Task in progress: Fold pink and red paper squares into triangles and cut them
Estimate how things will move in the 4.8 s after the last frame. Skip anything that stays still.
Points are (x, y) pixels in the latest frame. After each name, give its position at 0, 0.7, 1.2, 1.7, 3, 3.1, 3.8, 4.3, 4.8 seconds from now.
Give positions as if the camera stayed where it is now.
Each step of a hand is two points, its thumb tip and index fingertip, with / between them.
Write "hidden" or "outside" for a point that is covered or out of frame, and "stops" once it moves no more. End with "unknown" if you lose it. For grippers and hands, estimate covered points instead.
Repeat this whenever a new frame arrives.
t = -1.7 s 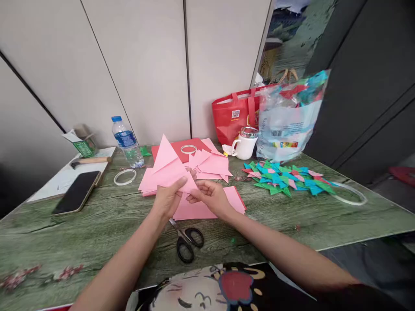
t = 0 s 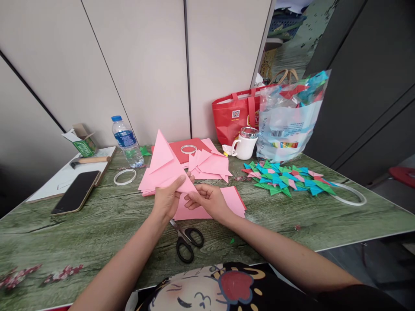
pink paper sheet: (167, 168) (165, 167) (162, 168) (163, 168) (164, 168) (171, 168) (188, 162) stops
left hand: (187, 177)/(184, 171) (186, 177)/(182, 170) (182, 175)/(179, 169) (182, 176)/(178, 170) (183, 176)/(182, 172) (188, 179)/(186, 176) (198, 191)/(197, 182) (200, 192)/(197, 187) (200, 193)/(198, 187)
right hand: (191, 194)/(188, 194) (191, 192)/(190, 198) (192, 191)/(191, 193) (191, 190)/(190, 195) (189, 196)/(192, 193) (190, 195)/(194, 190) (199, 186)/(198, 179) stops

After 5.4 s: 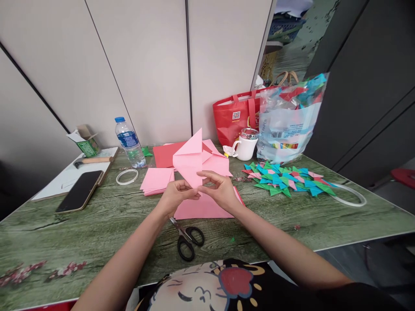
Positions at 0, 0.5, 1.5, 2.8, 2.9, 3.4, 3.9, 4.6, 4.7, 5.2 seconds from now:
pink paper sheet: (190, 161) (188, 160) (188, 161) (182, 164) (180, 162) (187, 167) (212, 165) stops
left hand: (199, 191)/(197, 189) (196, 188)/(193, 187) (174, 171)/(172, 163) (186, 178)/(181, 175) (184, 176)/(177, 174) (192, 182)/(187, 174) (200, 224)/(204, 187) (199, 221)/(203, 186) (199, 221)/(203, 186) (201, 216)/(204, 179)
right hand: (200, 188)/(197, 174) (199, 189)/(196, 174) (201, 188)/(197, 173) (204, 181)/(206, 172) (206, 179)/(208, 171) (206, 175)/(206, 172) (221, 170)/(221, 160) (199, 198)/(198, 193) (198, 198)/(198, 193) (202, 193)/(199, 190)

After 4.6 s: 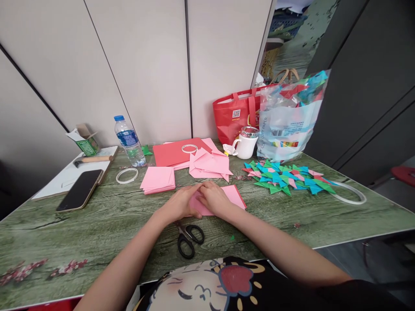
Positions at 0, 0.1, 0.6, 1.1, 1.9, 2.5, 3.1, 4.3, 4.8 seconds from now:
pink paper sheet: (207, 205) (208, 205) (205, 201) (206, 179) (204, 189) (208, 193) (208, 196) stops
left hand: (199, 219)/(203, 185) (198, 219)/(203, 185) (201, 214)/(204, 177) (186, 179)/(185, 160) (193, 180)/(188, 178) (191, 181)/(188, 175) (188, 178)/(189, 175) (186, 178)/(189, 174) (185, 178)/(188, 175)
right hand: (199, 196)/(198, 192) (198, 197)/(198, 191) (202, 191)/(199, 188) (208, 170)/(202, 167) (197, 180)/(197, 186) (198, 185)/(197, 184) (197, 187)/(195, 184) (200, 188)/(195, 182) (201, 189)/(195, 182)

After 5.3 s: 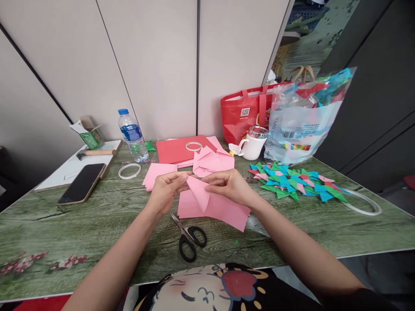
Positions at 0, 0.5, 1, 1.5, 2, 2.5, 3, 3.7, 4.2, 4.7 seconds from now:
pink paper sheet: (219, 203) (219, 203) (218, 200) (216, 199) (213, 197) (212, 217) (207, 216) (206, 217) (206, 201) (212, 208)
left hand: (189, 176)/(193, 175) (196, 183)/(197, 184) (201, 186)/(202, 189) (202, 187)/(198, 195) (201, 186)/(202, 195) (205, 195)/(200, 207) (204, 193)/(198, 205) (204, 195)/(201, 206) (198, 186)/(198, 192) (194, 180)/(192, 185)
right hand: (206, 190)/(200, 182) (206, 191)/(199, 182) (208, 183)/(205, 173) (209, 182)/(205, 171) (210, 177)/(209, 170) (204, 185)/(204, 181) (202, 188)/(205, 170) (211, 179)/(212, 168) (231, 156)/(235, 152) (204, 191)/(207, 178)

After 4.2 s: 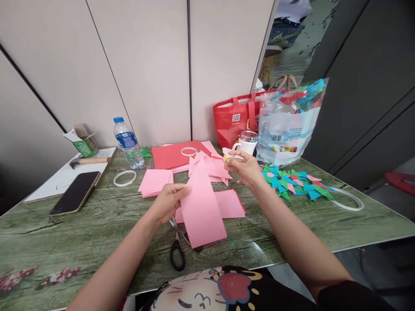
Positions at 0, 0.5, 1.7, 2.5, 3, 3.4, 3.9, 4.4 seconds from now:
pink paper sheet: (202, 205) (208, 212) (180, 172) (174, 168) (182, 169) (181, 176) (179, 172) (178, 171)
left hand: (194, 190)/(194, 196) (190, 184)/(188, 190) (171, 172)/(172, 168) (187, 182)/(183, 179) (187, 182)/(181, 178) (190, 185)/(188, 176) (189, 185)/(188, 176) (190, 185)/(187, 181)
right hand: (224, 160)/(228, 156) (200, 195)/(203, 182) (200, 196)/(192, 186) (196, 186)/(199, 187) (195, 191)/(199, 186) (192, 201)/(199, 187) (190, 200)/(197, 188) (186, 195)/(189, 197)

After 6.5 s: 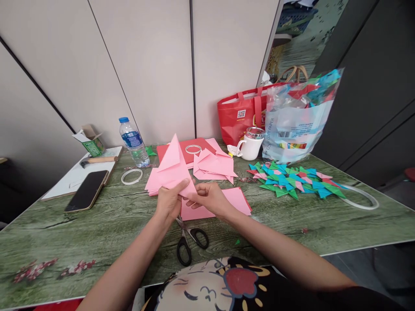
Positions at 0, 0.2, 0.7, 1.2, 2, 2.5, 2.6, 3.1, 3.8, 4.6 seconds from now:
pink paper sheet: (174, 169) (167, 167) (167, 167) (169, 170) (166, 168) (166, 168) (165, 168) (164, 168) (161, 168) (166, 169)
left hand: (190, 180)/(186, 176) (184, 175)/(179, 171) (183, 175)/(179, 170) (187, 178)/(184, 173) (184, 176)/(180, 171) (183, 175)/(178, 169) (183, 175)/(177, 169) (183, 176)/(177, 169) (178, 174)/(174, 169) (186, 177)/(182, 172)
right hand: (187, 197)/(187, 198) (188, 198)/(184, 197) (190, 193)/(186, 193) (188, 192)/(185, 196) (190, 191)/(187, 197) stops

